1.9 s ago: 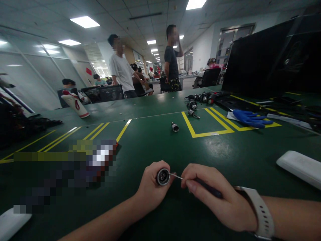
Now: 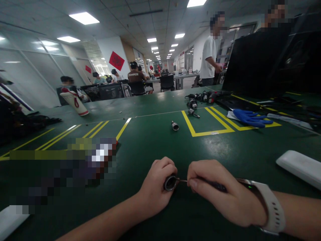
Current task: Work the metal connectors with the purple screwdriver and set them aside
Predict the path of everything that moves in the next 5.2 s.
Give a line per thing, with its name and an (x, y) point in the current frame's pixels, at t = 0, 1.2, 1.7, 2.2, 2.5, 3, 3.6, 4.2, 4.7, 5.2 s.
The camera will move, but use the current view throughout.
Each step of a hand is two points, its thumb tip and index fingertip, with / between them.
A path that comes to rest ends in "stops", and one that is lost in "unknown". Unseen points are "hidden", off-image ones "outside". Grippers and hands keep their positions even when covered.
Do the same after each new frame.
purple screwdriver: (202, 183) (199, 174) (198, 174) (195, 174) (196, 175) (199, 171) (197, 169) (184, 176) (182, 180) (191, 127)
round metal connector: (171, 183) (170, 183) (167, 178) (164, 178) (164, 177) (160, 172) (155, 168) (170, 187) (173, 183) (189, 128)
left hand: (173, 180)/(175, 181) (176, 181)/(174, 183) (176, 180)/(172, 181) (175, 179)/(171, 180) (176, 179)/(171, 179) (176, 175)/(171, 173) (173, 170)/(169, 168) (182, 195)/(180, 182) (177, 186)/(183, 164) (177, 178)/(178, 156)
right hand: (192, 180)/(197, 196) (190, 173)/(193, 185) (191, 171)/(192, 184) (190, 170)/(190, 180) (190, 171)/(192, 184) (195, 166)/(195, 179) (193, 165)/(191, 176) (180, 196)/(174, 191) (183, 191)/(179, 195) (190, 131)/(187, 129)

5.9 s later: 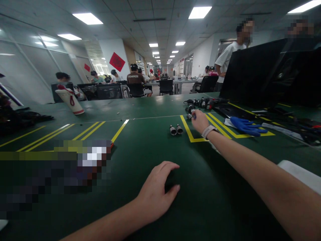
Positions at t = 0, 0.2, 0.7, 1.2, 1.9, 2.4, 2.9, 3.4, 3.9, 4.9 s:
purple screwdriver: hidden hidden hidden (185, 159) (203, 202) (197, 189) (197, 189) (197, 186) (196, 186) (200, 204)
round metal connector: (191, 117) (190, 116) (191, 126) (161, 177) (167, 186) (164, 187) (164, 187) (163, 188) (160, 189) (160, 188)
left hand: (176, 186)/(181, 168) (175, 187)/(180, 169) (177, 180)/(179, 169) (173, 174)/(173, 162) (174, 181)/(168, 185) (173, 181)/(168, 184) (172, 181)/(168, 185) (173, 182)/(168, 186) stops
right hand: (189, 117)/(191, 114) (191, 117)/(192, 114) (195, 128)/(196, 128) (180, 167)/(179, 164) (193, 198)/(198, 216) (191, 181)/(196, 204) (190, 179)/(196, 204) (191, 175)/(194, 198) (190, 176)/(194, 199) (191, 202)/(194, 217)

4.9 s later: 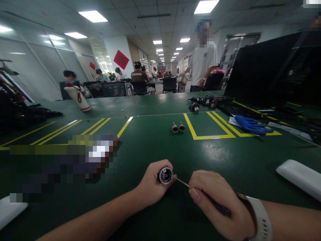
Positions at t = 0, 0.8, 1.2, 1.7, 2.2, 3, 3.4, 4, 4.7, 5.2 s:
purple screwdriver: (202, 195) (202, 194) (203, 184) (202, 186) (202, 187) (200, 186) (205, 180) (192, 176) (190, 164) (194, 127)
round metal connector: (166, 175) (168, 179) (169, 179) (169, 180) (166, 178) (165, 177) (161, 172) (171, 181) (179, 164) (191, 129)
left hand: (176, 177)/(169, 180) (172, 180)/(171, 181) (170, 179)/(172, 181) (171, 178)/(172, 181) (175, 177)/(170, 181) (175, 176)/(169, 180) (175, 173)/(168, 174) (180, 186)/(178, 181) (175, 179)/(176, 155) (180, 178)/(181, 159)
right hand: (193, 192)/(196, 206) (192, 191)/(196, 206) (190, 174)/(200, 197) (191, 176)/(200, 200) (193, 177)/(199, 202) (194, 177)/(200, 202) (199, 170)/(205, 194) (187, 186)/(184, 186) (187, 173)/(184, 170) (191, 131)/(189, 127)

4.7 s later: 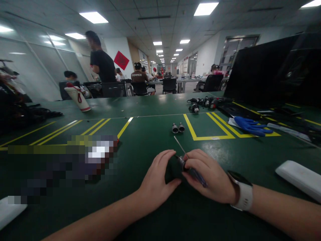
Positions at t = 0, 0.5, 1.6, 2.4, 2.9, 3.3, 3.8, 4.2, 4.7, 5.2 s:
purple screwdriver: (190, 165) (194, 128) (175, 122) (202, 124) (205, 123) (206, 125) (206, 123) (212, 116) (193, 143) (188, 154)
round metal connector: (175, 129) (175, 129) (169, 127) hidden hidden (197, 127) (207, 167) (201, 169) (172, 158) (179, 165)
round metal connector: (179, 165) (191, 130) hidden hidden hidden hidden hidden hidden (209, 124) (209, 124)
left hand: (175, 180)/(177, 155) (180, 179)/(181, 160) (167, 128)/(167, 122) unknown
right hand: (187, 173)/(184, 171) (191, 132)/(189, 128) (171, 126)/(172, 122) (198, 125)/(198, 121) (201, 124)/(201, 121) (201, 125)/(200, 122) (201, 125)/(201, 122) (207, 118)/(206, 113) (189, 143)/(184, 142) (185, 157)/(180, 157)

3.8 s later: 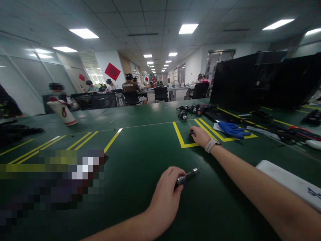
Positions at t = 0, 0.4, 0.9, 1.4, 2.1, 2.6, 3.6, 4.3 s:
purple screwdriver: (193, 131) (196, 124) (178, 152) (174, 164) (177, 174) (190, 172) (184, 184) (184, 168)
round metal connector: (184, 178) (175, 181) (152, 172) (157, 180) (160, 174) (156, 177) (157, 176) (150, 180)
left hand: (179, 187)/(188, 179) (176, 192)/(177, 176) (154, 176)/(156, 163) (160, 193)/(163, 165) (156, 196)/(172, 183) (159, 186)/(160, 167) (153, 187)/(169, 176) (154, 180)/(155, 169)
right hand: (189, 133)/(188, 130) (192, 126)/(191, 122) (174, 154)/(169, 153) (171, 167)/(166, 168) (173, 178)/(166, 176) (181, 171)/(183, 184) (176, 185)/(179, 194) (183, 158)/(182, 169)

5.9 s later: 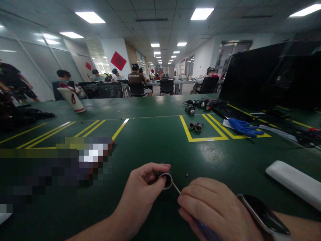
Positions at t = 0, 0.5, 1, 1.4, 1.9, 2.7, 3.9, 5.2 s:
purple screwdriver: (191, 212) (186, 173) (184, 175) (185, 175) (186, 174) (191, 196) (200, 161) (197, 159)
round metal connector: (166, 180) (157, 164) (158, 166) (158, 166) (160, 166) (162, 172) (162, 171) (165, 170)
left hand: (170, 176)/(171, 169) (161, 164)/(161, 155) (162, 166)/(162, 157) (162, 167)/(162, 158) (164, 168)/(162, 157) (167, 171)/(163, 165) (166, 171)/(166, 161) (168, 172)/(168, 160)
right hand: (185, 211)/(179, 214) (180, 172)/(176, 178) (177, 176)/(175, 181) (177, 176)/(175, 183) (182, 162)/(183, 174) (180, 198)/(171, 198) (191, 159)/(196, 171) (197, 153)/(193, 161)

